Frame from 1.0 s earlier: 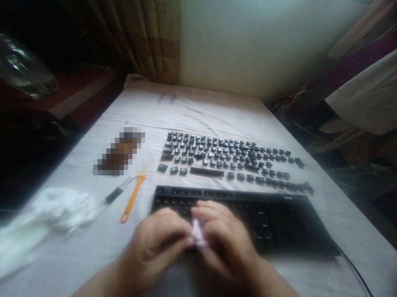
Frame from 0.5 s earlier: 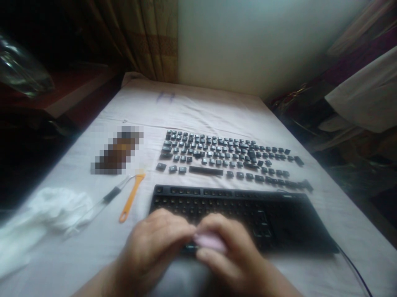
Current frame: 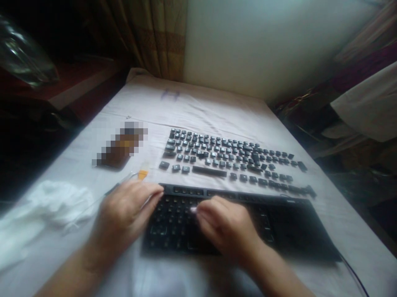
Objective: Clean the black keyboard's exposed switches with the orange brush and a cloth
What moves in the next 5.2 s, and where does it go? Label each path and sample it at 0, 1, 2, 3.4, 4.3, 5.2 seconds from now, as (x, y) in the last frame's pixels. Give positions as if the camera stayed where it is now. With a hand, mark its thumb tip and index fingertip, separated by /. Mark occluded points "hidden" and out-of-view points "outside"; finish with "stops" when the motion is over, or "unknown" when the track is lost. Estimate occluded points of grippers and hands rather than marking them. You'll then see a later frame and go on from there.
small pale pink cloth: (194, 210) (192, 219) (179, 216) (181, 205) (159, 237) (188, 207)
left hand: (158, 195)/(162, 192) (154, 193)/(161, 187) (153, 191)/(161, 187) (149, 191)/(160, 186) stops
right hand: (204, 210)/(200, 218) (202, 220)/(198, 228) (188, 217)/(183, 221) (186, 207)/(181, 206) (168, 227)/(170, 239) (185, 209)/(181, 211)

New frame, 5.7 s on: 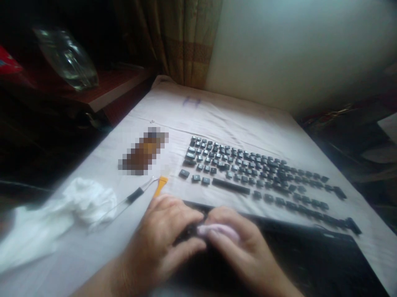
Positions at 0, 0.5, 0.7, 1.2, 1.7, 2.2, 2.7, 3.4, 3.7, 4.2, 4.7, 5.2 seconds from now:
small pale pink cloth: (217, 231) (211, 248) (215, 243) (211, 246) (216, 262) (215, 268) (211, 240) (202, 244) (199, 241) (185, 206) (178, 203) (180, 204)
left hand: (201, 239)/(201, 225) (196, 232)/(197, 238) (198, 240)/(203, 244) (204, 249)/(200, 258) (204, 241)/(203, 247) (202, 248)/(211, 246) (200, 235)/(200, 243) (195, 241)/(195, 263) (193, 230)/(184, 261) (169, 197)/(176, 190) (172, 203)/(179, 200) (172, 203)/(179, 201)
right hand: (207, 230)/(206, 237) (215, 244)/(220, 254) (208, 252)/(217, 247) (208, 242)/(217, 248) (214, 239)/(212, 256) (211, 238)/(209, 251) (209, 240)/(204, 242) (207, 250)/(202, 250) (203, 241)/(199, 245) (194, 205)/(192, 218) (189, 204)/(187, 217) (189, 204)/(188, 215)

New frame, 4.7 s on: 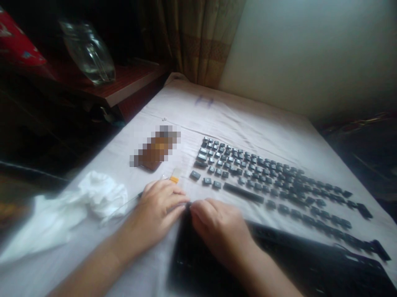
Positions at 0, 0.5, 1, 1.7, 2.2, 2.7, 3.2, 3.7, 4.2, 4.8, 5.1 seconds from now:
small pale pink cloth: (189, 205) (190, 206) (197, 209) (207, 213) (206, 213) (210, 211) (219, 215) (214, 215) (215, 216) (215, 212) (215, 212)
right hand: (200, 207)/(198, 220) (200, 207)/(198, 218) (212, 205)/(206, 216) (217, 213)/(211, 222) (218, 213)/(211, 223) (223, 212)/(215, 219) (231, 218)/(223, 224) (226, 217)/(220, 227) stops

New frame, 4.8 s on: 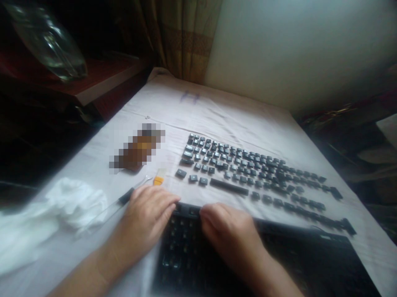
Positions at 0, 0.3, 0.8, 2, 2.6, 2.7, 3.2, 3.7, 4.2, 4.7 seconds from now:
small pale pink cloth: (201, 210) (201, 209) (220, 217) (210, 214) (210, 214) (210, 213) (213, 214) (223, 215) (218, 215) (218, 215)
left hand: (171, 206)/(179, 201) (172, 205)/(180, 200) (181, 223)/(183, 202) (174, 215)/(182, 201) (175, 215)/(183, 202) stops
right hand: (211, 214)/(205, 224) (212, 214)/(205, 222) (232, 216)/(225, 222) (221, 215)/(216, 227) (221, 215)/(215, 225) (220, 215)/(215, 224) (223, 214)/(217, 222) (233, 217)/(227, 225) (229, 216)/(223, 224) (228, 216)/(223, 225)

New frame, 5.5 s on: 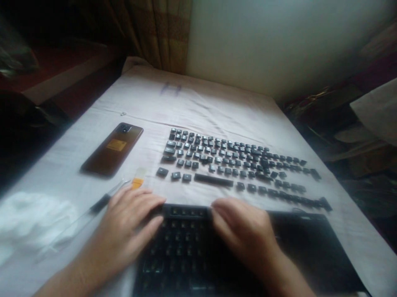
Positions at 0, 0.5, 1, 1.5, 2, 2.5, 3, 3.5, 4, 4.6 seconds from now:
small pale pink cloth: (212, 210) (220, 212) (215, 212) (216, 212) (239, 204) (258, 208) (262, 200) (233, 215) (227, 216) (225, 215)
left hand: (157, 220)/(163, 202) (157, 220)/(162, 201) (156, 216)/(160, 199) (156, 216)/(160, 201) (155, 217)/(157, 199) (157, 213)/(156, 195) (188, 186)/(181, 179) (168, 196)/(168, 195) (171, 196)/(171, 198) (172, 199)/(172, 200)
right hand: (220, 206)/(214, 214) (230, 212)/(224, 219) (225, 211)/(219, 219) (226, 212)/(220, 221) (246, 204)/(238, 207) (265, 210)/(257, 211) (274, 207)/(263, 201) (244, 218)/(234, 221) (235, 217)/(229, 222) (236, 214)/(229, 220)

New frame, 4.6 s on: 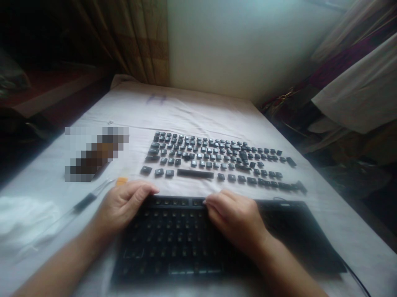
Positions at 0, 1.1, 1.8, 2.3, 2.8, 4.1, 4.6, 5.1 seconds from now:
small pale pink cloth: (205, 202) (203, 204) (203, 202) (224, 196) (218, 202) (211, 202) stops
right hand: (213, 200)/(209, 208) (210, 201)/(206, 207) (211, 199)/(208, 208) (229, 193)/(225, 200) (226, 200)/(221, 207) (219, 201)/(216, 210) stops

